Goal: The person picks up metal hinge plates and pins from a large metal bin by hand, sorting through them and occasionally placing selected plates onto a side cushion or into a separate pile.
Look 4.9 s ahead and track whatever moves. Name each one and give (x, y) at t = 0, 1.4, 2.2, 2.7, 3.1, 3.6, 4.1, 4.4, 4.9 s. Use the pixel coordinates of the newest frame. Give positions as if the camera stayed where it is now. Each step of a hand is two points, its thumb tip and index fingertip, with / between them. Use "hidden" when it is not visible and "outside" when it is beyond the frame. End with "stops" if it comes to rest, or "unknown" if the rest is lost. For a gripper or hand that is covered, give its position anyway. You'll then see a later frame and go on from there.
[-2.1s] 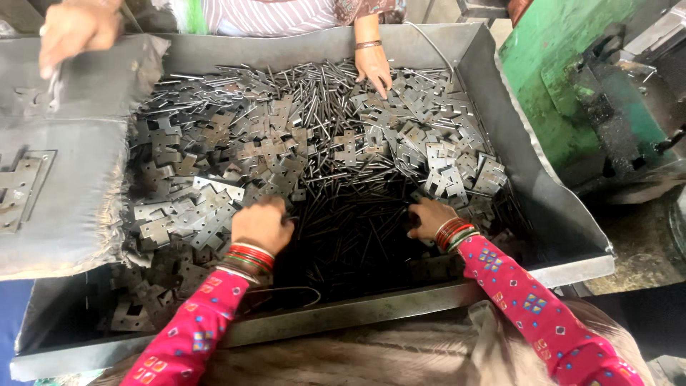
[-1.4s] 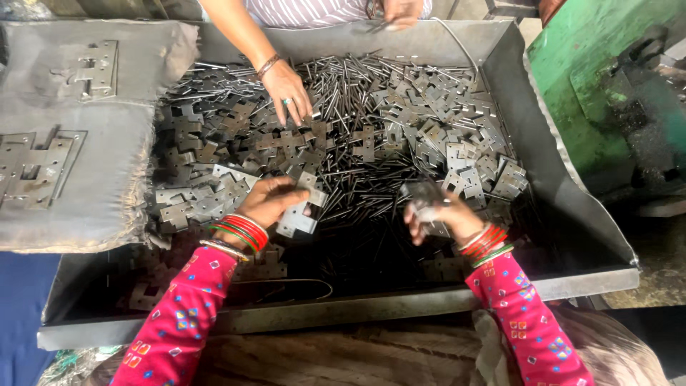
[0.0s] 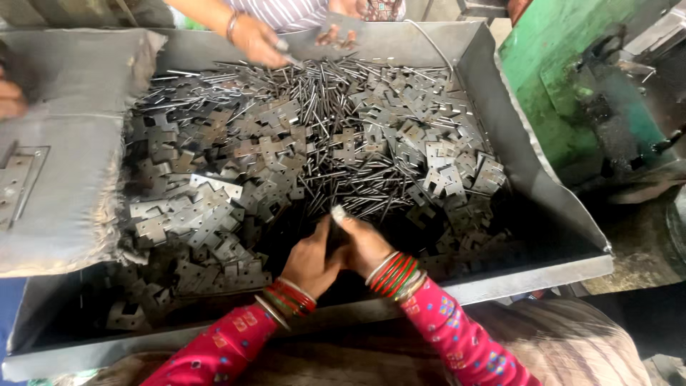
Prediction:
notched steel hinge plate: hidden (496, 198) (364, 238) (449, 214) (445, 218) (349, 241) (300, 195) (207, 190) outside
notched steel hinge plate: hidden hidden hidden (289, 245) (262, 199) (338, 233) (305, 189) (168, 124) (32, 175)
left hand: (345, 245)/(329, 218) (269, 251)/(260, 248) (270, 260)/(268, 256) (282, 244)/(278, 236) (256, 173)/(259, 168) (345, 250)/(332, 221) (288, 209)/(288, 183) (145, 154)/(153, 146) (230, 176)/(208, 163)
right hand: (344, 215)/(331, 219) (500, 193)/(485, 190) (370, 248)/(367, 239) (461, 189)/(450, 185) (458, 188)/(445, 193) (359, 224)/(338, 230) (434, 273)/(423, 244) (434, 275)/(422, 244) (405, 232)/(402, 219)

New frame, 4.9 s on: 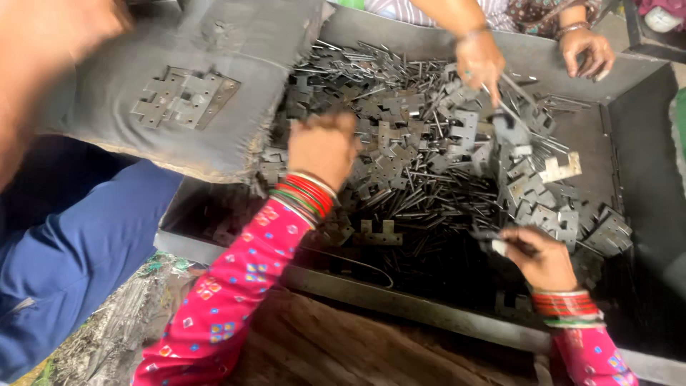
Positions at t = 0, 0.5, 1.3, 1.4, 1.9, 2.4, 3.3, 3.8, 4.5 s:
notched steel hinge plate: (491, 238) (532, 225) (511, 211) (556, 206) (429, 229) hidden hidden hidden hidden
notched steel hinge plate: hidden hidden (392, 178) (381, 160) (424, 219) (214, 84) hidden hidden hidden
notched steel hinge plate: hidden (488, 244) (488, 244) (488, 244) (488, 244) (484, 232) (629, 210) (423, 211) (502, 233)
notched steel hinge plate: hidden hidden hidden hidden hidden hidden (349, 147) (369, 149) (422, 192)
left hand: (354, 144)/(340, 127) (390, 217)/(389, 213) (398, 170)/(394, 159) (383, 147)/(382, 141) (435, 243)/(428, 204) (200, 90)/(199, 76) (358, 161)/(339, 144) (365, 122)/(381, 145) (424, 178)/(428, 184)
right hand: (501, 250)/(502, 235) (573, 225)/(556, 216) (515, 231)/(500, 212) (528, 206)/(537, 199) (434, 211)/(414, 212) (485, 242)/(503, 228) (616, 226)/(652, 209) (423, 224)/(422, 206) (498, 214)/(486, 209)

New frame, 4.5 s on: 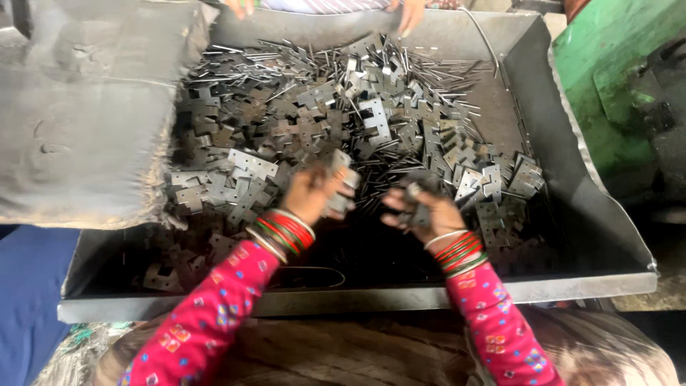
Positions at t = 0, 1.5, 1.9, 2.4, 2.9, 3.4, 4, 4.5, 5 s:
notched steel hinge plate: hidden (395, 191) (319, 190) (392, 212) (253, 186) (39, 146) stops
notched steel hinge plate: hidden hidden (274, 147) (363, 195) (137, 76) (58, 139) stops
notched steel hinge plate: hidden hidden hidden hidden (464, 197) (425, 205) (373, 189) (386, 171) (364, 214)
notched steel hinge plate: hidden hidden hidden hidden hidden hidden (262, 151) (257, 136) (357, 199)
left hand: (339, 171)/(346, 176) (255, 197)/(247, 188) (269, 149)/(263, 143) (373, 209)/(362, 196) (124, 130)/(121, 112) (248, 166)/(251, 147) (255, 139)/(255, 138) (257, 120)/(257, 122) (355, 223)/(348, 201)
right hand: (416, 189)/(405, 185) (382, 191)/(373, 188) (327, 205)/(319, 194) (397, 191)/(381, 193) (459, 212)/(478, 203) (442, 203)/(433, 198) (361, 182)/(348, 180) (375, 173)/(371, 169) (370, 202)/(359, 201)

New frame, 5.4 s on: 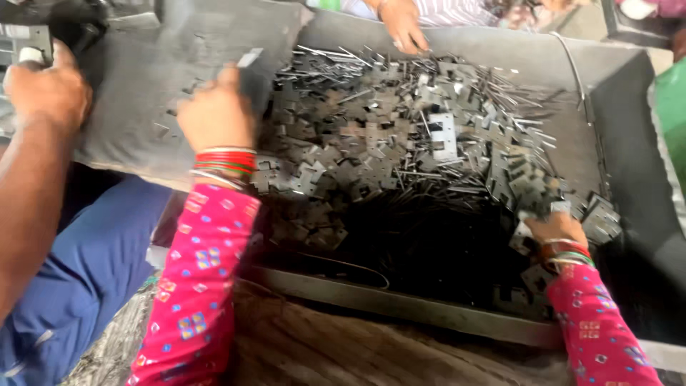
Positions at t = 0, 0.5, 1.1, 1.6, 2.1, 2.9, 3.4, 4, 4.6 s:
notched steel hinge plate: (329, 177) (163, 109) stops
notched steel hinge plate: (249, 61) (180, 107) stops
notched steel hinge plate: (527, 231) (505, 223) (463, 197) (381, 207) (467, 211) (143, 56) (143, 112) stops
notched steel hinge plate: hidden hidden (294, 142) (349, 144) (398, 182) (146, 43) (158, 112) stops
notched steel hinge plate: hidden hidden hidden hidden hidden (517, 191) (505, 214) (453, 200) (384, 210)
left hand: (237, 99)/(229, 74) (277, 104)/(272, 100) (306, 166)/(305, 150) (339, 131)/(348, 138) (391, 167)/(388, 167) (155, 73)/(142, 42) (313, 84)/(302, 72) (345, 188)/(325, 161) (319, 169)/(318, 159)
right hand: (522, 217)/(551, 221) (500, 220)/(527, 209) (440, 199)/(440, 193) (388, 213)/(385, 204) (466, 192)/(450, 188) (505, 204)/(528, 202) (496, 212)/(500, 207) (432, 205)/(431, 200) (397, 227)/(388, 212)

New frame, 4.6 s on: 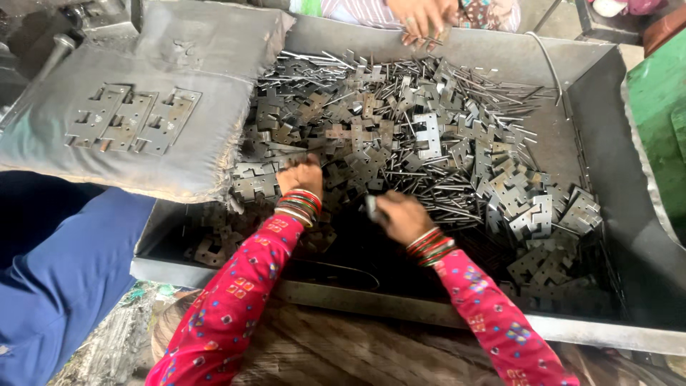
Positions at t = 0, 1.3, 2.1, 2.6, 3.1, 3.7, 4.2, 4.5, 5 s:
notched steel hinge plate: (375, 209) (222, 76) (168, 119) (168, 119) hidden hidden hidden hidden hidden
notched steel hinge plate: hidden hidden (533, 170) (378, 213) (473, 204) (313, 114) (149, 123) stops
notched steel hinge plate: hidden hidden hidden (335, 163) (352, 167) (322, 106) (167, 122) stops
notched steel hinge plate: hidden hidden hidden hidden hidden hidden (489, 188) (503, 187) (435, 198)
left hand: (310, 172)/(308, 162) (222, 112)/(210, 75) (316, 194)/(308, 190) (346, 162)/(340, 154) (351, 146)/(358, 157) (302, 143)/(302, 118) (283, 122)/(272, 94) (298, 163)/(299, 164) (295, 168)/(300, 158)
right hand: (388, 225)/(379, 211) (476, 215)/(495, 202) (559, 207)/(551, 183) (379, 217)/(383, 208) (485, 181)/(467, 178) (460, 197)/(465, 186) (479, 201)/(484, 188) (539, 192)/(542, 185) (425, 201)/(415, 189)

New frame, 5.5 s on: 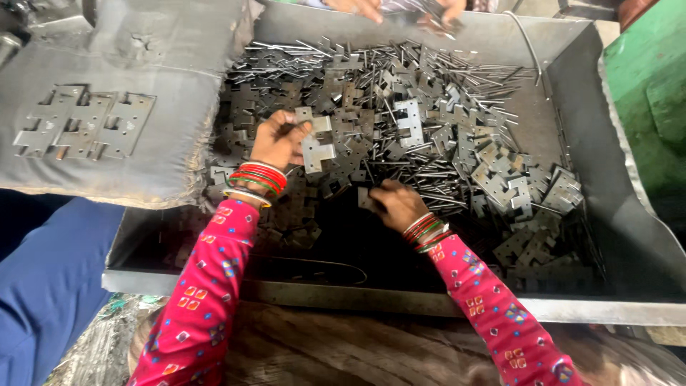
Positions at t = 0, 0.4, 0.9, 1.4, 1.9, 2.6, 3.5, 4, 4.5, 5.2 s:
bent wire hook: (330, 264) (330, 264) (330, 264) (330, 264) (330, 264) (330, 264) (330, 264) (333, 246) (372, 198) (405, 172)
notched steel hinge plate: (368, 198) (353, 215) (373, 194) (443, 198) (371, 191) hidden hidden hidden hidden hidden
notched steel hinge plate: (314, 139) (334, 162) (326, 151) (384, 178) (360, 184) hidden hidden hidden hidden hidden
left hand: (308, 129)/(301, 128) (333, 146)/(328, 147) (325, 137)/(323, 141) (396, 184)/(390, 173) (356, 187)/(362, 174) (187, 98)/(150, 66) (296, 242)/(292, 243) (297, 237)/(300, 229) (338, 201)/(334, 191) (371, 195)/(371, 183)
right hand: (378, 211)/(372, 197) (366, 221)/(360, 211) (374, 214)/(375, 204) (442, 187)/(425, 181) (413, 216)/(403, 202) (384, 269)/(387, 249) (381, 265)/(392, 252) (383, 260)/(393, 245) (392, 252)/(411, 221) (448, 245)/(440, 233)

